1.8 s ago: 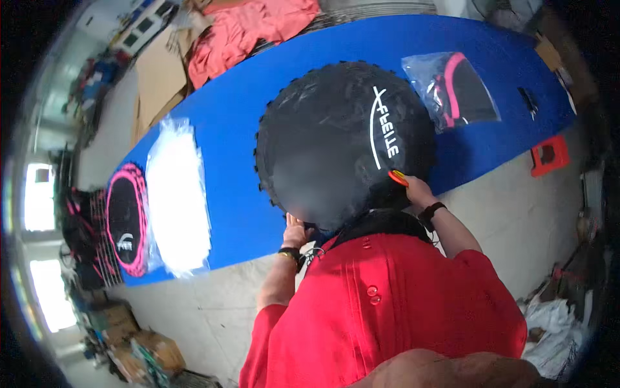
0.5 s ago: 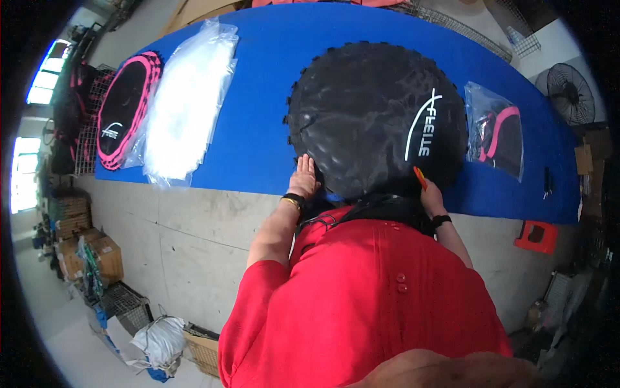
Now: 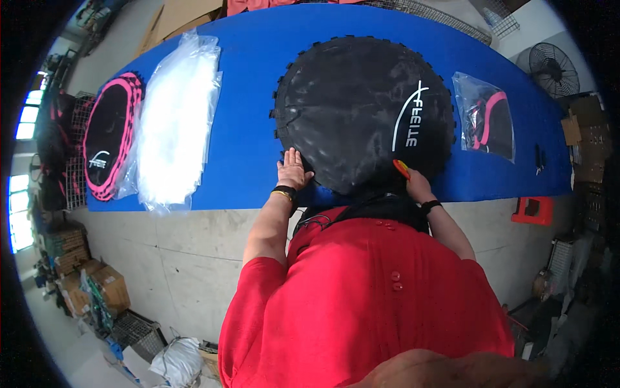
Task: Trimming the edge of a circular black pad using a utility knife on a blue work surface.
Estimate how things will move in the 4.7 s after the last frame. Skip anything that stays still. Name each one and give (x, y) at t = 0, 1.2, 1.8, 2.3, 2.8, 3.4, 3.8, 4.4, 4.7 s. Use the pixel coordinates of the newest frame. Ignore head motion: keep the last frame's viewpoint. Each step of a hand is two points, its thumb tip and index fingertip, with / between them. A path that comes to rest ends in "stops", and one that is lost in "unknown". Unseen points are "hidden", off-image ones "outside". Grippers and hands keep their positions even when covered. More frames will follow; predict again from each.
orange and yellow scissors: (404, 172) (360, 141) (298, 117) (301, 109) (287, 112) (286, 93) (307, 69) (335, 51) (364, 52)
left hand: (311, 176)/(296, 153) (286, 157)/(280, 118) (285, 162)/(279, 120) unknown
right hand: (409, 179)/(406, 170) (361, 150)/(362, 145) (296, 122)/(298, 122) (300, 113)/(302, 109) (291, 114)/(291, 111) (294, 98)/(290, 92) (314, 74)/(312, 71) (343, 59)/(339, 51) (370, 59)/(368, 52)

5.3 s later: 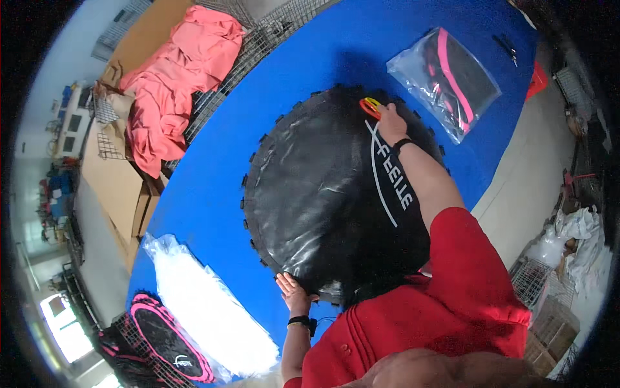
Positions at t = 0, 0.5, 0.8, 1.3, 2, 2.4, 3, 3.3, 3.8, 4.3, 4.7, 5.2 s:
orange and yellow scissors: (375, 110) (421, 154) (419, 204) (403, 253) (428, 218) (430, 208) (430, 202) (429, 201) (424, 196) (423, 195) (425, 204) (423, 206)
left hand: (318, 299)/(284, 275) (316, 293)/(282, 269) (313, 289)/(281, 267) (323, 285)/(319, 278) (371, 293)/(354, 281) (376, 290)/(353, 280) (380, 287)/(354, 278) (378, 285)/(355, 275) (372, 284)/(352, 272) (375, 285)/(353, 276) (373, 285)/(349, 277) (372, 288)/(346, 279)
right hand: (383, 116)/(379, 108) (429, 165)/(425, 157) (427, 212)/(421, 204) (413, 256)/(406, 251) (437, 217)/(429, 216) (438, 206)/(431, 207) (436, 204)/(431, 201) (436, 203)/(432, 200) (432, 198)/(428, 195) (430, 198)/(427, 196) (433, 206)/(429, 204) (431, 210)/(426, 207)

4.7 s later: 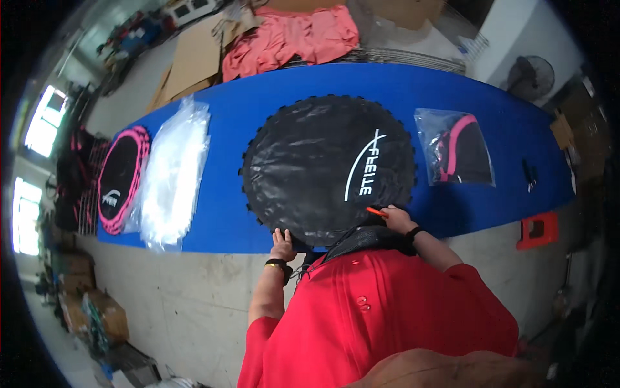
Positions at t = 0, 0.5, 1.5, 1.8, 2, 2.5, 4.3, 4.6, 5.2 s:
orange and yellow scissors: (380, 212) (377, 214) (373, 215) (373, 215) (372, 215) (373, 215) (291, 221) (279, 218) (279, 219)
left hand: (296, 252)/(285, 229) (293, 255)/(281, 231) (286, 256)/(276, 229) (289, 255)/(273, 229) (290, 253)/(274, 229) (288, 253)/(277, 228) (271, 247)/(282, 231) stops
right hand: (385, 218)/(383, 216) (381, 221)/(379, 217) (381, 222)/(378, 220) (379, 222)/(377, 219) (380, 221)/(376, 218) (381, 221)/(377, 217) (292, 220)/(289, 217) (282, 217)/(280, 214) (285, 220)/(281, 216)

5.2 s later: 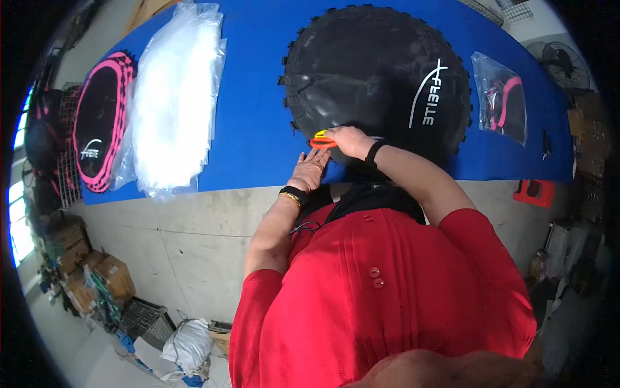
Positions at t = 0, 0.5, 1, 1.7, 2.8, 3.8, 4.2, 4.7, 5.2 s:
orange and yellow scissors: (327, 141) (378, 171) (374, 164) (400, 161) (406, 170) (438, 117) (436, 142) (420, 150) (391, 148)
left hand: (318, 175)/(329, 154) (319, 174)/(327, 153) (328, 181)/(328, 151) (331, 183)/(326, 152) unknown
right hand: (336, 142)/(330, 136) (380, 179)/(373, 166) (381, 168)/(372, 159) (406, 162)/(396, 154) (409, 173)/(400, 167) (443, 123)/(438, 114) (440, 144)/(435, 137) (426, 152)/(418, 146) (393, 148)/(387, 145)

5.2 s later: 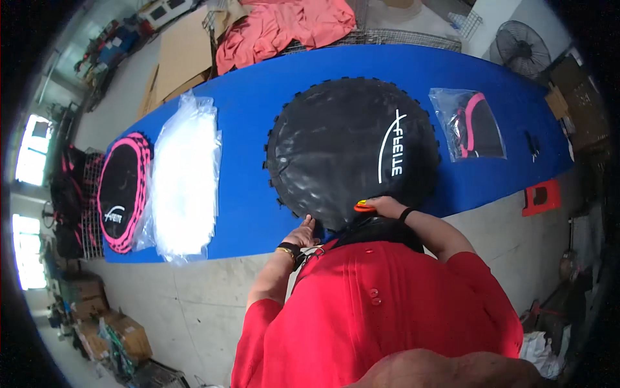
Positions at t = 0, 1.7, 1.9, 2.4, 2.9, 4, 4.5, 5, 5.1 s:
orange and yellow scissors: (368, 206) (348, 191) (313, 166) (297, 161) (345, 147) (305, 161) (281, 162) (289, 131) (293, 125)
left hand: (319, 245)/(313, 221) (290, 199)/(279, 167) stops
right hand: (369, 205)/(365, 204) (357, 194)/(345, 190) (316, 170)/(309, 166) (297, 168)/(296, 160) (345, 154)/(346, 144) (307, 169)/(305, 161) (287, 163)/(281, 159) (293, 133)/(289, 128) (298, 126)/(294, 121)

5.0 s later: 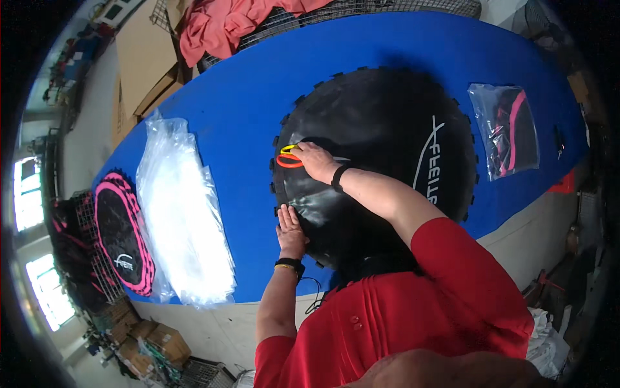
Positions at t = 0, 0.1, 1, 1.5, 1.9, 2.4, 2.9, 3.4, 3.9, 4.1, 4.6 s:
orange and yellow scissors: (295, 156) (300, 146) (408, 93) (455, 142) (449, 205) (406, 253) (391, 238) (373, 194) (337, 192) (353, 205) (308, 198)
right hand: (303, 159)/(295, 152) (307, 148)/(300, 141) (413, 97)/(409, 88) (458, 150)/(457, 141) (453, 212)/(452, 202) (408, 258)/(404, 249) (395, 242)/(387, 236) (379, 195)/(369, 189) (343, 194)/(334, 190) (356, 204)/(346, 199) (315, 199)/(306, 195)

